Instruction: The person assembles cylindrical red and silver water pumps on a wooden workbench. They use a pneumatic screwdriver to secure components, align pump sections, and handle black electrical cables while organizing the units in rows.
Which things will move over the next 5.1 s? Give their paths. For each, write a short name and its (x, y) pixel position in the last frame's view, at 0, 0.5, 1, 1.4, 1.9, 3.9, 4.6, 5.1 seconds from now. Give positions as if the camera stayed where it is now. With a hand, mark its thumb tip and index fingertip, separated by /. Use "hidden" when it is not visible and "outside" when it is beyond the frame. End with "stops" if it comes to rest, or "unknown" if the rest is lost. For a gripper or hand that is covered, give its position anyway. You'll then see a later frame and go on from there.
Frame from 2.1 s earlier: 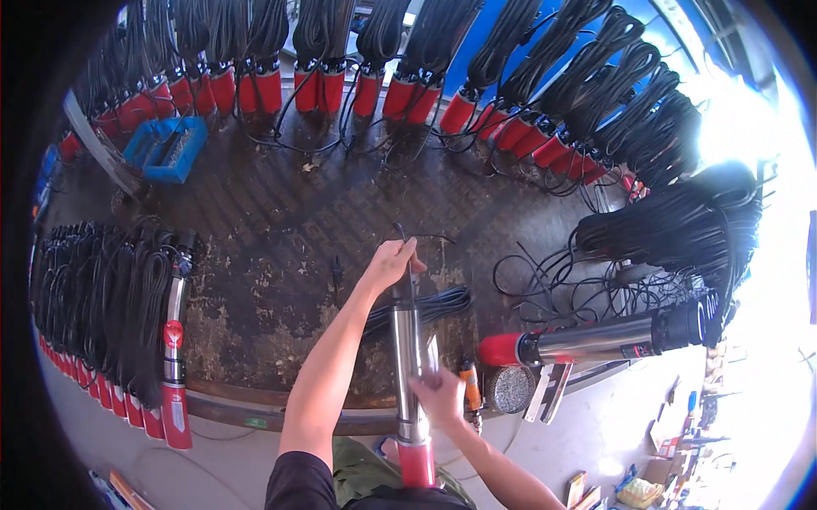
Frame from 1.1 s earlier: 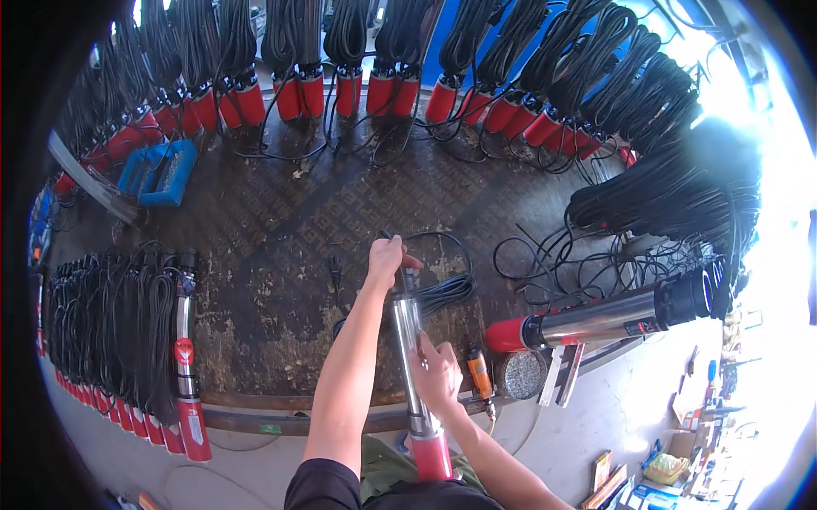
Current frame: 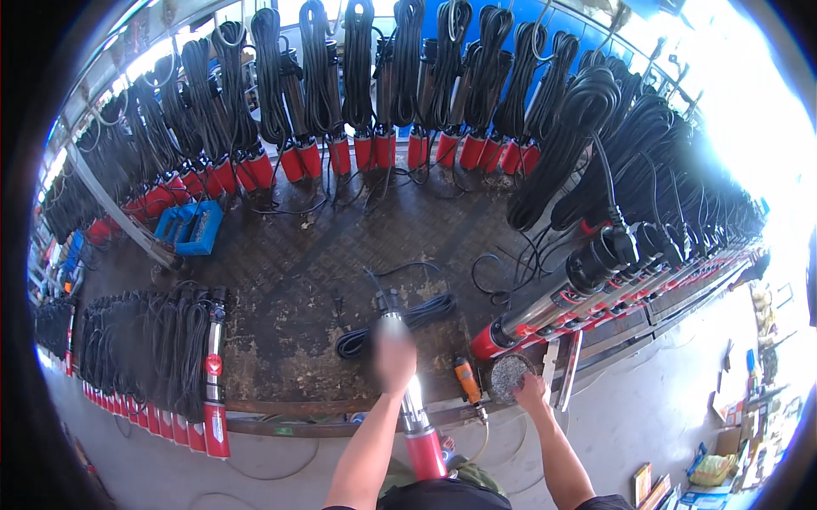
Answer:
orange pneumatic screwdriver: (467, 380) (467, 380) (467, 380) (467, 380) (467, 380) (459, 375) (439, 295) (437, 291)
right hand: (511, 390)/(520, 384) (517, 388)/(519, 383) (517, 387)/(517, 383) (516, 380)/(519, 378) (410, 323)/(413, 318) (462, 361)/(450, 364) (412, 289)/(414, 280) (419, 289)/(426, 279)

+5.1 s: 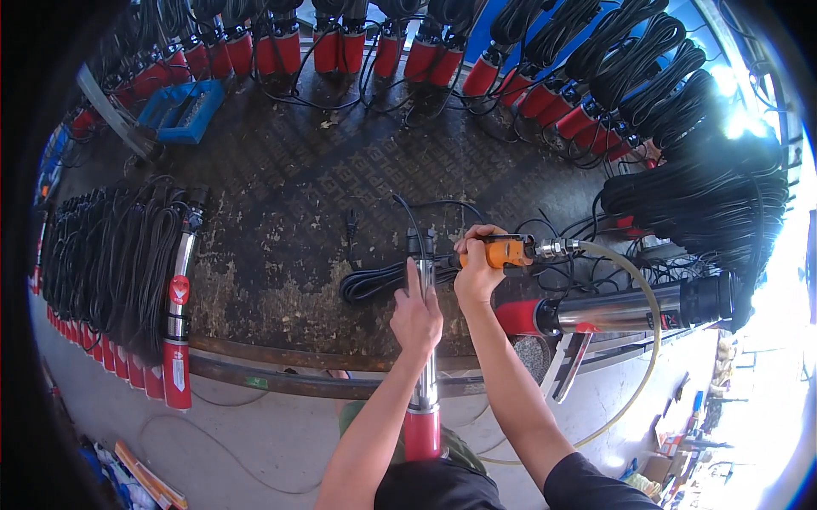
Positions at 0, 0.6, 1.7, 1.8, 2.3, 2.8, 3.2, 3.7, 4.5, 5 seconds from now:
red and silver water pump: (423, 349) (424, 349) (424, 358) (422, 361) (421, 360) (432, 369) (459, 379) stops
orange pneumatic screwdriver: (499, 252) (496, 251) (488, 260) (484, 258) (474, 248) (485, 247) (566, 457) (584, 483) (603, 474) (593, 485)
left hand: (431, 292)/(407, 262) (432, 291)/(408, 262) (437, 292)/(415, 263) (438, 292)/(416, 263) (443, 291)/(403, 275) (446, 289)/(412, 274) (511, 359)/(515, 352) (510, 328)/(508, 327) (506, 351)/(507, 351) (492, 418)/(501, 424)
right hand: (469, 240)/(481, 231) (464, 239)/(477, 230) (456, 245)/(462, 233) (454, 244)/(458, 232) (445, 240)/(450, 231) (454, 242)/(458, 232) (543, 428)/(552, 424) (566, 453)/(574, 451) (574, 445)/(580, 441) (573, 464)/(580, 456)

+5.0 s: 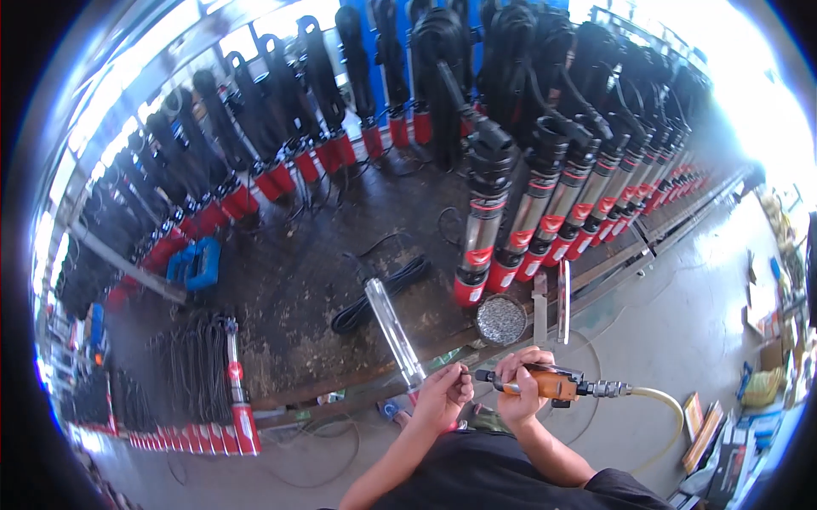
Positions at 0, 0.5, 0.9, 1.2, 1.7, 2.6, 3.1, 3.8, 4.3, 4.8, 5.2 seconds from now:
red and silver water pump: (401, 352) (395, 351) (398, 346) (396, 347) (399, 349) (398, 346) (400, 348) (396, 356) (364, 357) (286, 362) (279, 367)
coiled black power cable: (380, 295) (380, 295) (380, 295) (380, 295) (380, 295) (380, 295) (380, 295) (380, 295) (380, 295) (386, 297) (281, 224)
orange pneumatic screwdriver: (546, 384) (432, 386) (412, 355) (411, 358) (426, 359) (438, 349) (436, 347) (480, 351) (455, 344) (448, 344) (448, 344)
long shiny metal cable guard: (393, 331) (393, 331) (393, 331) (393, 331) (393, 331) (393, 331) (393, 331) (384, 331) (350, 333) (277, 341) (269, 343)
left hand: (453, 366)/(465, 369) (425, 375)/(430, 382) (415, 373)/(422, 371) (394, 385)/(397, 379) (410, 373)/(416, 375) (413, 373)/(420, 376) (414, 374)/(419, 386) (410, 372)/(391, 375) (391, 380)/(361, 377) (301, 393)/(279, 383) (294, 388)/(273, 378)
right hand: (521, 371)/(527, 361) (436, 384)/(442, 372) (424, 358)/(425, 349) (424, 357)/(423, 354) (430, 357)/(429, 347) (433, 353)/(436, 342) (428, 349)/(433, 341) (472, 335)/(464, 328) (465, 326)/(442, 334) (409, 289)/(393, 276) (327, 248)/(314, 219)

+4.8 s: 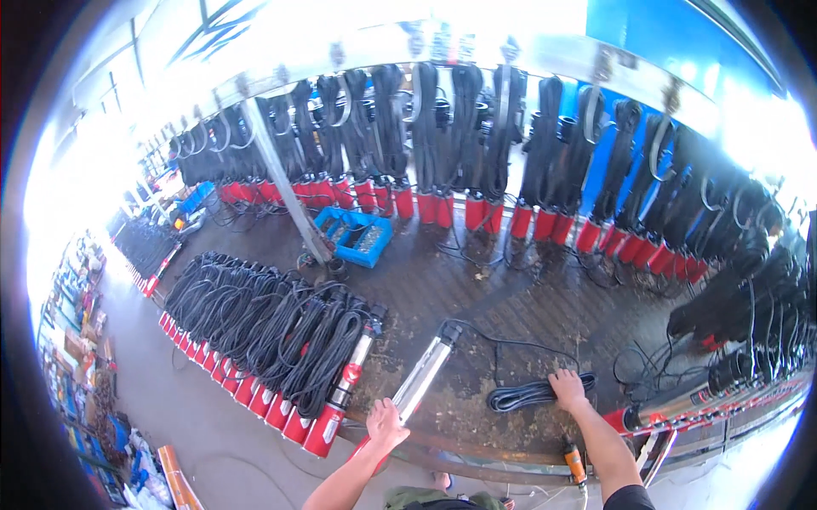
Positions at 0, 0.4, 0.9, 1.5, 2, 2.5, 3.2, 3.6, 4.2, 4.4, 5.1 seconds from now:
red and silver water pump: (411, 395) (397, 393) (372, 391) stops
red and silver water pump: (677, 400) (677, 400) (677, 400) (677, 400) (677, 400) (677, 400) (636, 425) (598, 459) (563, 485) (563, 489) (567, 482)
coiled black power cable: (539, 391) (545, 305) (471, 316) (358, 366) stops
coiled black power cable: (721, 280) (721, 280) (721, 280) (721, 280) (721, 280) (721, 280) (721, 280) (721, 280) (704, 260) (604, 374) (540, 387)
orange pneumatic screwdriver: (574, 462) (574, 462) (574, 462) (574, 462) (574, 462) (566, 461) (618, 469) (616, 467) stops
long shiny metal cable guard: (423, 377) (407, 371) hidden hidden hidden hidden hidden hidden hidden hidden hidden
left hand: (405, 429)/(389, 408) (398, 418)/(381, 397) (384, 399)/(376, 383) (322, 383)/(320, 374) (444, 452)/(445, 448) (641, 425)/(644, 423) (690, 406)/(696, 389) (664, 476)/(664, 472) outside outside outside
right hand: (559, 394)/(554, 375) (569, 353)/(569, 317) (481, 307)/(475, 294) (359, 375)/(373, 359) (486, 436)/(502, 417) (558, 467)/(569, 457) (608, 478)/(617, 473) (631, 404)/(656, 389) (708, 323)/(731, 295) (641, 378)/(655, 349) (540, 366)/(543, 362)

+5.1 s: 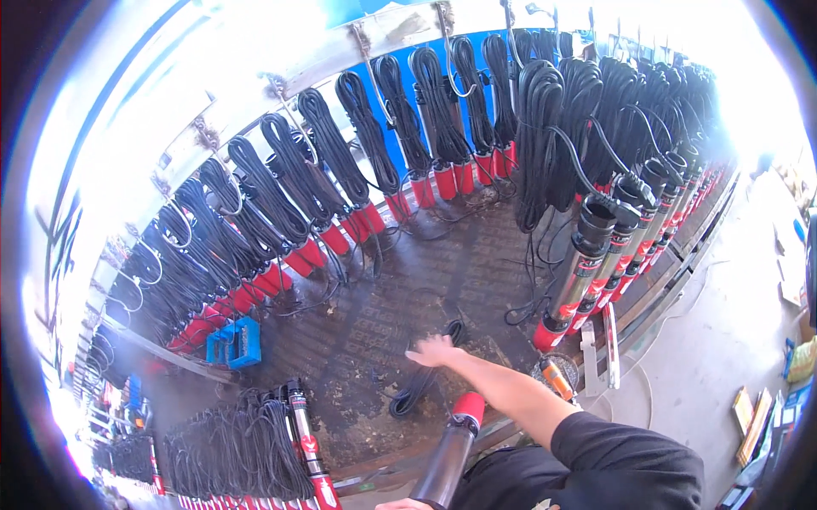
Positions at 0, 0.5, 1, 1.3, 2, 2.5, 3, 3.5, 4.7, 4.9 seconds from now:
red and silver water pump: (447, 462) (426, 468) (388, 453) (428, 467) (505, 477) (516, 472) (514, 488) (505, 487) (519, 480) (502, 473)
coiled black power cable: (426, 370) (446, 373) stops
flat metal filter mesh strip: hidden hidden hidden hidden hidden (586, 361) (499, 408) (499, 437) (497, 437) (487, 450)
left hand: outside outside (299, 507)/(286, 496) outside outside outside (462, 433)/(458, 422) (481, 453)/(484, 445) (497, 463)/(489, 439) (490, 474)/(477, 449)
right hand: (408, 356)/(415, 348) (444, 388)/(447, 384) (474, 400)/(472, 398) (467, 387)/(447, 400) (538, 410)/(544, 404) (587, 351)/(586, 314) (533, 400)/(539, 396) (521, 440)/(508, 432) (527, 440)/(519, 436) (512, 448)/(486, 437)

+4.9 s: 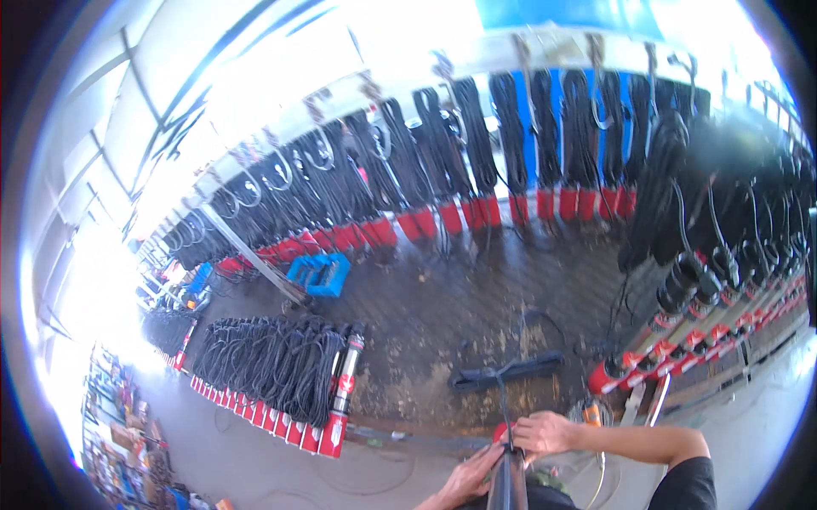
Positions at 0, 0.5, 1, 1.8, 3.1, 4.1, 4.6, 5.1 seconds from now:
red and silver water pump: (508, 478) (499, 366) (508, 387) stops
flat metal filter mesh strip: (509, 451) (510, 417) (509, 410) stops
left hand: (497, 474)/(503, 446) (502, 417)/(499, 408) (513, 398)/(503, 407) (527, 420)/(501, 404) (529, 407)/(515, 399) (528, 410)/(516, 400) stops
right hand: (530, 462)/(516, 439) (506, 424)/(506, 397) (504, 406)/(515, 400) (515, 407)/(535, 392) (587, 430)/(587, 428) (529, 403)/(533, 399) (603, 404)/(588, 403) (597, 398)/(620, 386)

